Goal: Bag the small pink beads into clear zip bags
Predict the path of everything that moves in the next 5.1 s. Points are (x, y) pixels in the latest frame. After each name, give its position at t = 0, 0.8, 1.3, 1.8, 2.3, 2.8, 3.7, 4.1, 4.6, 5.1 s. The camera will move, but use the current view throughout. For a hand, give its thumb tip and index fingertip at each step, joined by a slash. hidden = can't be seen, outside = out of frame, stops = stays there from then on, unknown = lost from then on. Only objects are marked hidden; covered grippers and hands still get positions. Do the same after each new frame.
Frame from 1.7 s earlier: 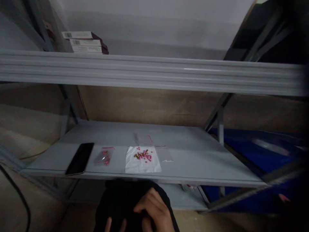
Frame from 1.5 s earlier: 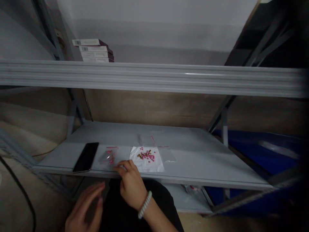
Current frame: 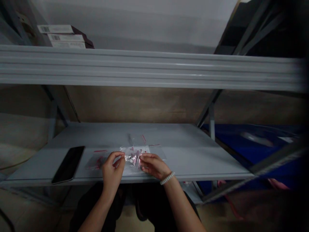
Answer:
clear zip bag with red seal: (134, 159) (133, 164) (128, 168) (129, 167) (128, 165) (123, 181) (125, 153) (129, 151) (132, 151) (127, 153)
left hand: (124, 157)/(125, 155) (131, 164)/(130, 163) (126, 165)/(123, 172) (133, 177)/(128, 152) (133, 169)/(131, 155) (130, 168)/(133, 162) (121, 156)/(126, 150) (125, 156)/(128, 151) (128, 155)/(130, 150) (128, 155)/(128, 145)
right hand: (141, 157)/(141, 157) (131, 160)/(133, 162) (132, 165)/(131, 168) (133, 165)/(136, 163) (132, 161)/(134, 159) (132, 164)/(129, 170) (144, 145)/(140, 145) (143, 145)/(139, 146) (143, 146)/(139, 147) (148, 146)/(143, 144)

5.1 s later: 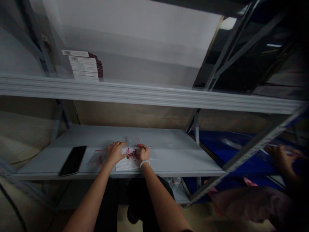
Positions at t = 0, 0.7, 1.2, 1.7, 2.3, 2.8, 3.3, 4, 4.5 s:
clear zip bag with red seal: (125, 151) (138, 153) (136, 161) (137, 157) (137, 159) (149, 148) (150, 154) (150, 151) (150, 151)
clear zip bag with red seal: (98, 159) (98, 159) (98, 159) (98, 159) (98, 159) (98, 159) (98, 159) (104, 157) (127, 148)
left hand: (125, 154)/(125, 145) (136, 151)/(133, 143) (134, 153)/(131, 156) (135, 155)/(134, 157) (133, 153)/(132, 157) (125, 147)/(123, 143) (113, 146)/(113, 144) (101, 158)/(103, 156) (121, 154)/(125, 154)
right hand: (142, 146)/(138, 145) (143, 152)/(144, 154) (142, 155)/(144, 157) (137, 155)/(137, 153) (140, 153)/(138, 152) (152, 145)/(151, 149) (158, 149)/(155, 148) (116, 156)/(108, 150) (132, 147)/(131, 151)

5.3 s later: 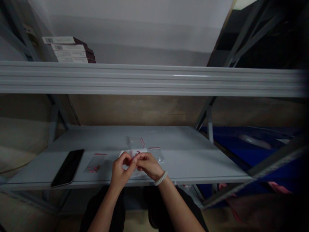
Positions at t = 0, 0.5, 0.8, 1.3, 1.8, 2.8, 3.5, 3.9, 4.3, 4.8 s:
clear zip bag with red seal: (133, 162) (134, 164) (134, 165) (130, 163) (130, 163) (123, 170) (121, 158) (124, 158) (125, 157) (127, 156)
left hand: (134, 159)/(132, 164) (133, 163)/(132, 166) (129, 164)/(127, 169) (139, 169)/(133, 150) (134, 165)/(132, 151) (129, 160)/(132, 162) (121, 162)/(125, 152) (122, 162)/(126, 154) stops
right hand: (132, 161)/(134, 163) (136, 162)/(136, 164) (139, 158)/(140, 160) (137, 160)/(138, 162) (138, 158)/(139, 160) (133, 159)/(131, 166) (145, 147)/(141, 148) (143, 148)/(140, 148) stops

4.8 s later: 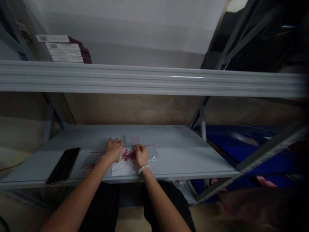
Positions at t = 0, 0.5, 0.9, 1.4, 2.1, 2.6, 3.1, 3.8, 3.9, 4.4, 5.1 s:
clear zip bag with red seal: (121, 152) (120, 153) (126, 148) (130, 153) (124, 150) (126, 145) (132, 147) (113, 140) (111, 140) (111, 140) (125, 145)
left hand: (118, 158)/(122, 152) (116, 160)/(122, 151) (126, 153)/(125, 141) (126, 149)/(126, 148) (125, 151)/(123, 140) (132, 152)/(134, 154) (133, 152)/(135, 153) (119, 140)/(116, 134) (117, 139)/(114, 133) (116, 138)/(114, 134) (130, 151)/(124, 134)
right hand: (137, 146)/(135, 146) (138, 147)/(135, 146) (133, 146)/(132, 144) (136, 150)/(136, 153) (128, 149)/(128, 149) unknown

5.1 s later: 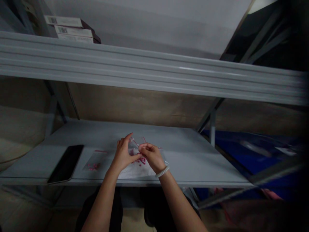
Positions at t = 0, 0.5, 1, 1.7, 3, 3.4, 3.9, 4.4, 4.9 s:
clear zip bag with red seal: (133, 146) (139, 146) (138, 150) (142, 150) (142, 152) (156, 146) (160, 156) (163, 157) (163, 157)
clear zip bag with red seal: (96, 160) (96, 160) (96, 160) (96, 160) (96, 160) (96, 160) (98, 159) (101, 158) (119, 149)
left hand: (138, 154)/(132, 134) (141, 152)/(136, 135) (134, 143)/(134, 144) (135, 142)/(135, 144) (136, 143)/(135, 146) (129, 140)/(126, 136) (109, 140)/(108, 137) unknown
right hand: (140, 148)/(140, 148) (144, 145)/(144, 147) (143, 149)/(141, 149) (147, 145)/(147, 137) (144, 145)/(144, 147) (159, 142)/(157, 141) (166, 148)/(164, 145) (109, 168)/(102, 160) (130, 150)/(127, 151)

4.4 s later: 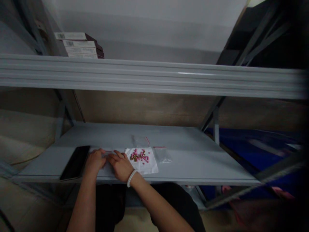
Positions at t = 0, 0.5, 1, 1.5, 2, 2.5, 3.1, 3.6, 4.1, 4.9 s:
clear zip bag with red seal: (107, 158) (123, 149) (140, 150) (142, 154) (139, 153) (139, 152) (137, 160) (126, 155) (130, 155) (133, 154)
right hand: (115, 166)/(108, 159) (133, 149)/(131, 150) (141, 152)/(141, 154) (141, 154)/(142, 156) (144, 150)/(145, 153) (147, 149)/(146, 150) (146, 150)/(143, 150) (150, 146)/(146, 146) (148, 148)/(145, 147) (146, 149)/(144, 147)

